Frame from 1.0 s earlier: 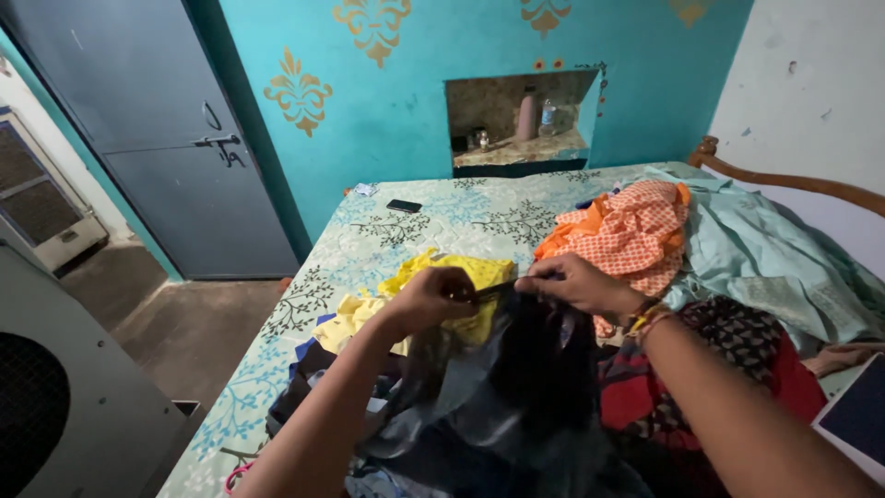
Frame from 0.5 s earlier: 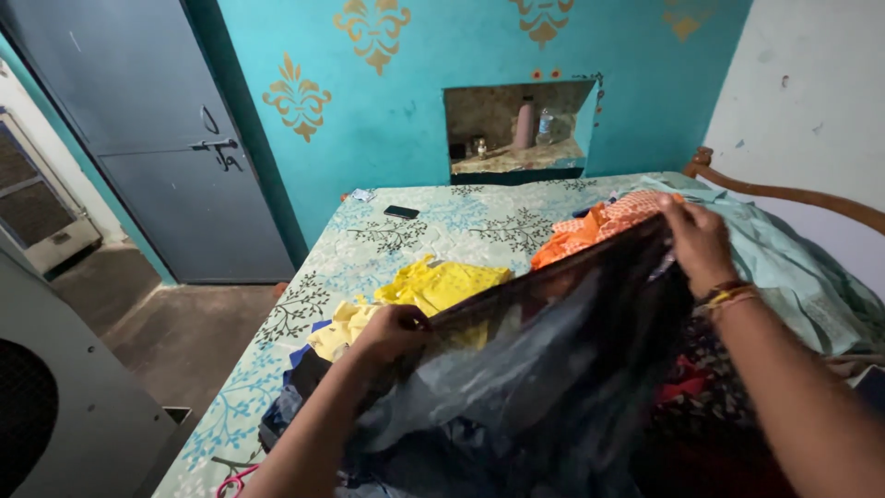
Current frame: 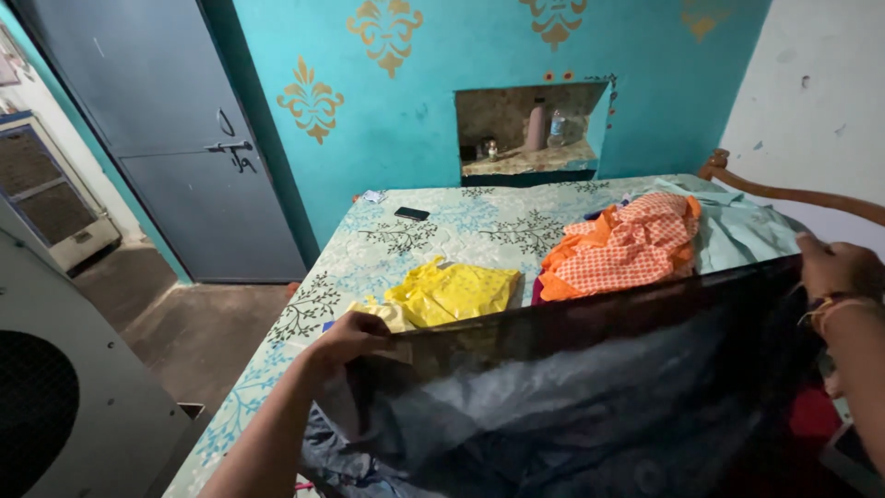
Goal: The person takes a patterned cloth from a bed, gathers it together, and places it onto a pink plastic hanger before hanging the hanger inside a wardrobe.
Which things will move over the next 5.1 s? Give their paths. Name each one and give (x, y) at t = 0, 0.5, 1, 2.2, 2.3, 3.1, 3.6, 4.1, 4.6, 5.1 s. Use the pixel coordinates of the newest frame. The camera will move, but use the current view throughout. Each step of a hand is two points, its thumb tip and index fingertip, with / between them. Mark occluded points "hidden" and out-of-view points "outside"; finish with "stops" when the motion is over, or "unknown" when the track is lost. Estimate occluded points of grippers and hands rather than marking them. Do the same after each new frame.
sheer black cloth: (588, 387) (510, 411) (507, 407) (563, 400) (553, 398) (553, 396) (586, 376) (634, 378) (590, 375) (585, 375)
left hand: (395, 345)/(392, 340) (495, 306)/(483, 309) (509, 315)/(488, 303) (419, 281)/(409, 284) (446, 273)/(437, 276) (536, 308)/(522, 315) (532, 349)/(518, 352) (450, 350)/(451, 346) (575, 336)/(561, 321) (551, 313)/(551, 301)
right hand: (798, 242)/(804, 274) (534, 319)/(519, 307) (511, 315)/(501, 310) (704, 228)/(712, 227) (662, 234)/(666, 220) (567, 294)/(561, 300) (620, 241)/(623, 252) (754, 226)/(762, 236) (572, 266)/(594, 276) (584, 252)/(603, 263)

